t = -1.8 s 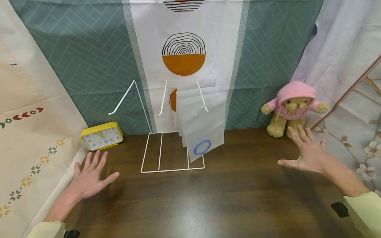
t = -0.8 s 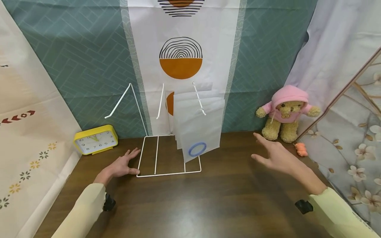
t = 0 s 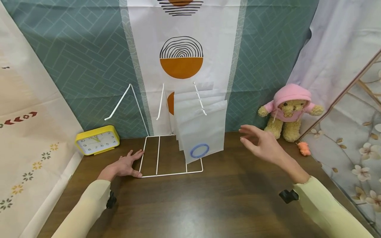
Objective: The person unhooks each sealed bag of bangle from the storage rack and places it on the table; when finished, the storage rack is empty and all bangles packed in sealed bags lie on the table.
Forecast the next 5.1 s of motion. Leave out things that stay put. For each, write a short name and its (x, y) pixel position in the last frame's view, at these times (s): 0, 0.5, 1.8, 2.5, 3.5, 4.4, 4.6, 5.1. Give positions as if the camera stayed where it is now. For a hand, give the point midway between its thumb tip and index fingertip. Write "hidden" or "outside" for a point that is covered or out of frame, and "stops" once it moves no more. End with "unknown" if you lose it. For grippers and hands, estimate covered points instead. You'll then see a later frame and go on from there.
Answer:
right hand: (240, 134) (231, 111) (217, 109) (210, 110) (209, 111) (210, 112) stops

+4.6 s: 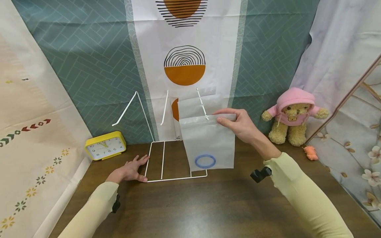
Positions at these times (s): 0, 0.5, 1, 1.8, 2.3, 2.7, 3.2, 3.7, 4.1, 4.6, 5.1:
white sealed bag with blue bangle: (208, 143) (210, 143) (210, 144) (213, 151) (228, 152) (248, 156) (256, 158) (251, 159) (249, 158) (247, 154) (246, 153)
right hand: (214, 118) (215, 119) (215, 120) (218, 123) (237, 126) (259, 131) (267, 133) (261, 131) (255, 131) (248, 130) (246, 131)

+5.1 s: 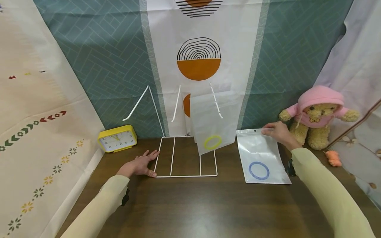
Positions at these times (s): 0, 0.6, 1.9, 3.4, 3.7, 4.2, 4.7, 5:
white sealed bag with blue bangle: (262, 155) (261, 155) (266, 163) stops
right hand: (261, 131) (261, 131) (247, 147) (229, 104) (226, 104) (225, 104) (226, 106) (227, 107)

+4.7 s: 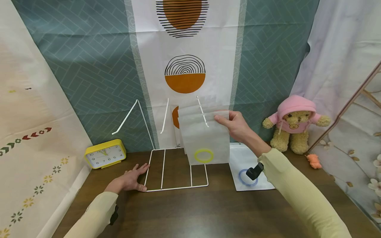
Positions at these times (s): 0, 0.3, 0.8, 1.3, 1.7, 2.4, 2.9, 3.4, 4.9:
white sealed bag with yellow bangle: (206, 138) (207, 139) (208, 141) (209, 144) (209, 145) (211, 150) (211, 151) (214, 153) (247, 168)
right hand: (212, 116) (213, 117) (215, 119) (215, 120) (216, 122) (218, 124) (219, 125) (223, 127) (261, 144)

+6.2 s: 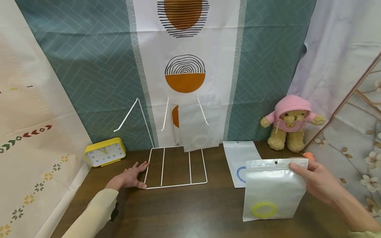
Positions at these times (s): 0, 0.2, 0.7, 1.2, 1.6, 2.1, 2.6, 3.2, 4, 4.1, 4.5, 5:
white sealed bag with yellow bangle: (273, 190) (271, 188) (269, 198) (272, 203) (272, 207) (271, 211) (270, 215) (270, 218) (271, 221) stops
right hand: (288, 166) (283, 161) (276, 164) (275, 170) (273, 175) (271, 181) (270, 186) (269, 190) (272, 192) stops

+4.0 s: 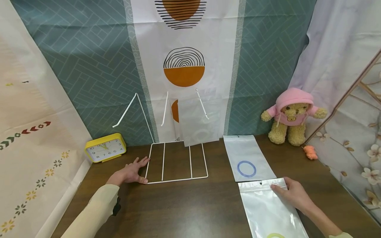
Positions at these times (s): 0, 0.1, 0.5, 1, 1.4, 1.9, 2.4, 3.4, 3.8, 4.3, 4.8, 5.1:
right hand: (272, 185) (274, 185) (274, 186) (273, 184) (274, 183) (265, 165) (248, 139) (229, 105) (222, 99) (217, 98) (213, 98) (211, 100)

